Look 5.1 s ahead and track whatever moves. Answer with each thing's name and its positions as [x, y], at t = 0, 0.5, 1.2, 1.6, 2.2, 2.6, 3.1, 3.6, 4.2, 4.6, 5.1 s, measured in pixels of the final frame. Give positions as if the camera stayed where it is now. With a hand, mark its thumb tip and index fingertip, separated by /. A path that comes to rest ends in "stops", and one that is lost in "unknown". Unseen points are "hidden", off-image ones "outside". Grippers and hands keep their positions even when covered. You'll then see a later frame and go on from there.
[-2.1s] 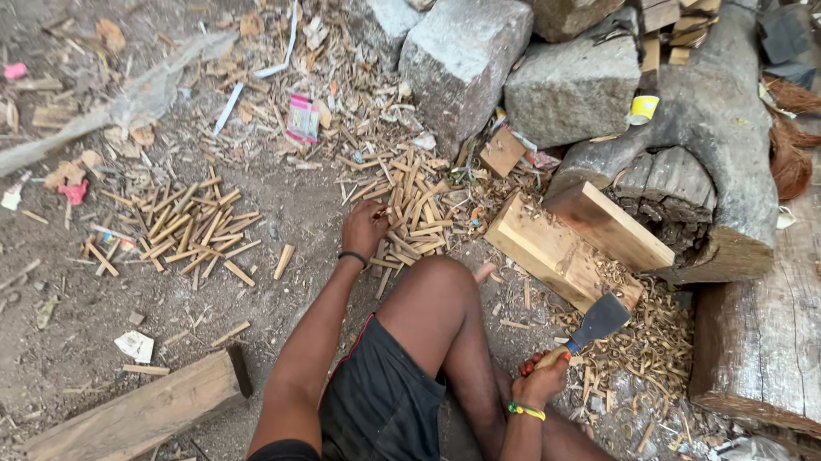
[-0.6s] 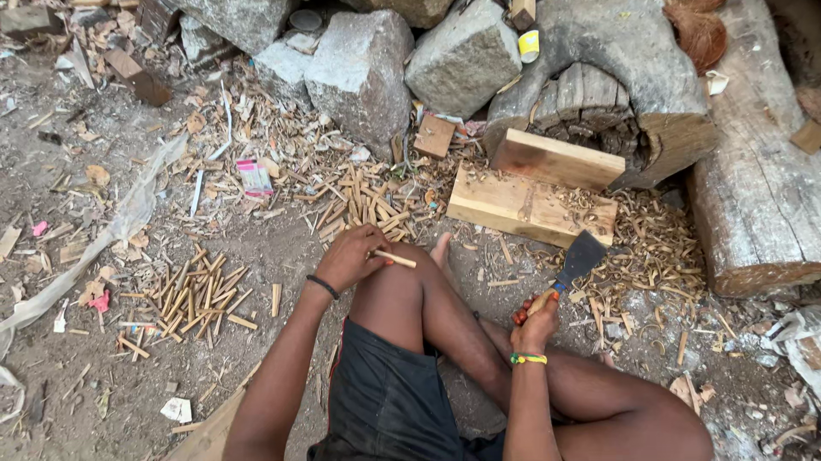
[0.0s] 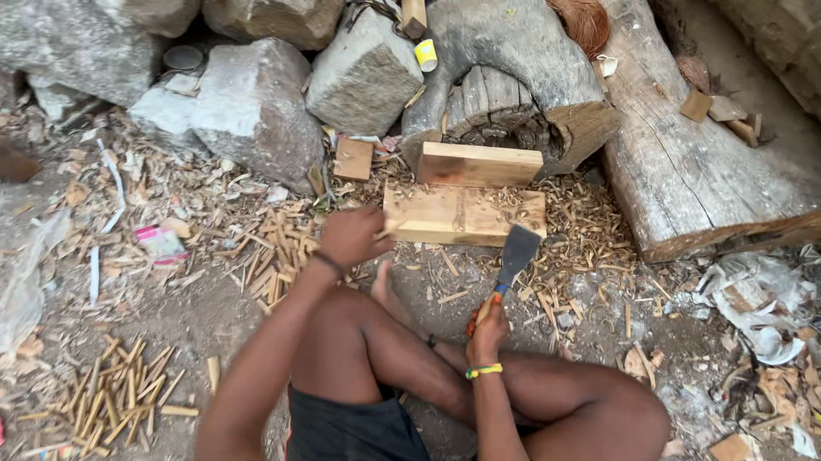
wide-bladed chisel with wooden handle: [505, 278] [489, 266] [484, 271] [466, 271] [465, 272] [467, 275] [482, 269] [459, 262] stops
small wooden stick: [391, 229] [446, 190] [435, 196] stops
left hand: [390, 241]/[378, 226] [447, 201]/[438, 197] [439, 206]/[427, 203] [445, 191]/[426, 194] [439, 214]/[430, 185] [434, 214]/[430, 191] [478, 223]/[469, 191] [492, 247]/[485, 246] [490, 243]/[483, 245] stops
right hand: [499, 297]/[482, 305] [486, 286]/[472, 294] [478, 293]/[465, 302] [463, 296]/[452, 308] [463, 299]/[448, 308] [467, 299]/[453, 309] [490, 292]/[474, 303] [475, 286]/[457, 302] [474, 283]/[457, 300] [468, 284]/[453, 302] [463, 283]/[448, 300]

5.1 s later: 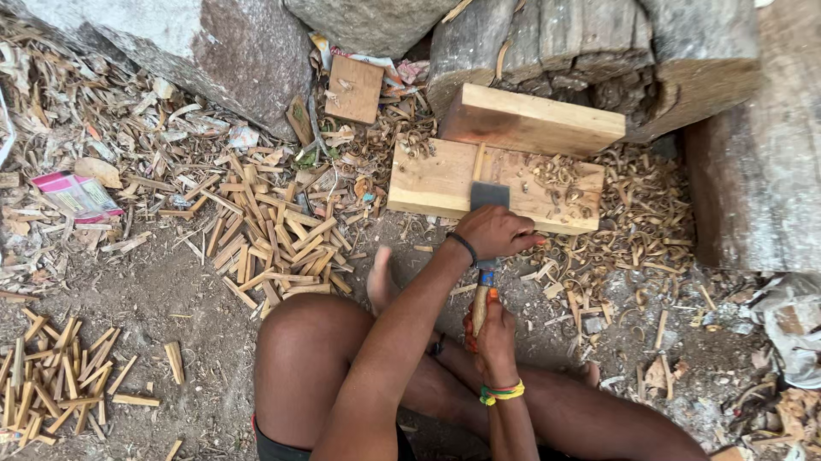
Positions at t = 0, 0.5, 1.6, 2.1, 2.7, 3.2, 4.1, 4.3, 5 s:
wide-bladed chisel with wooden handle: [486, 262] [491, 225] [525, 270] [510, 271] [504, 271] [487, 261] [486, 229] [504, 233] [503, 264]
left hand: [542, 242]/[529, 236] [550, 203]/[530, 202] [485, 194]/[479, 164] [472, 189]/[465, 173] [549, 269]/[551, 234] [539, 243]/[524, 234] [540, 201]/[528, 200] [565, 230]/[553, 224] [553, 260]/[528, 254]
right hand: [495, 293]/[473, 310] [498, 255]/[475, 271] [514, 305]/[507, 308] [511, 303]/[495, 305] [513, 302]/[490, 307] [500, 294]/[479, 303] [493, 253]/[470, 271] [517, 261]/[491, 272] [519, 292]/[499, 308]

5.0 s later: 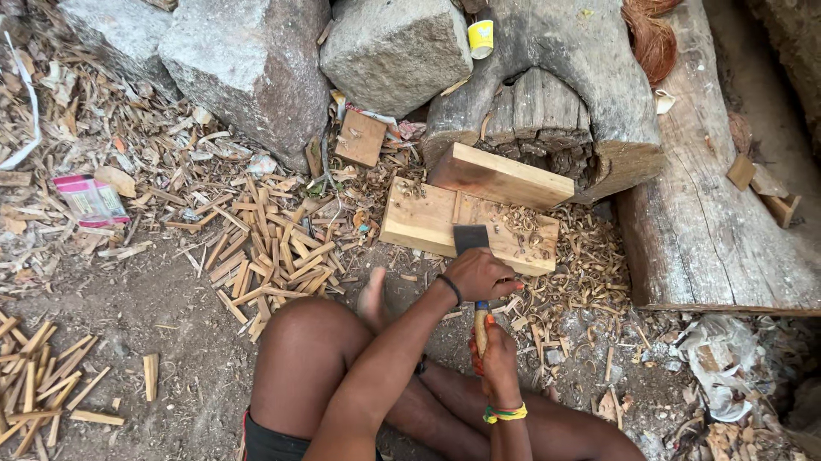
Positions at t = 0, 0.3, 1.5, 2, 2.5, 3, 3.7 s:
wide-bladed chisel with wooden handle: [478, 293] [477, 290] [478, 266] [492, 283] [476, 287] [474, 281] [477, 262]
left hand: [521, 288]/[500, 284] [517, 279]/[500, 280] [517, 247]/[509, 248] [541, 272]/[525, 273] [519, 271]/[507, 272] [515, 255]/[502, 261] [518, 242]/[513, 237]
right hand: [492, 319]/[475, 334] [490, 319]/[473, 332] [479, 281]/[462, 300] [502, 307]/[479, 320] [487, 314]/[471, 329] [480, 313]/[464, 323] [478, 283]/[461, 300]

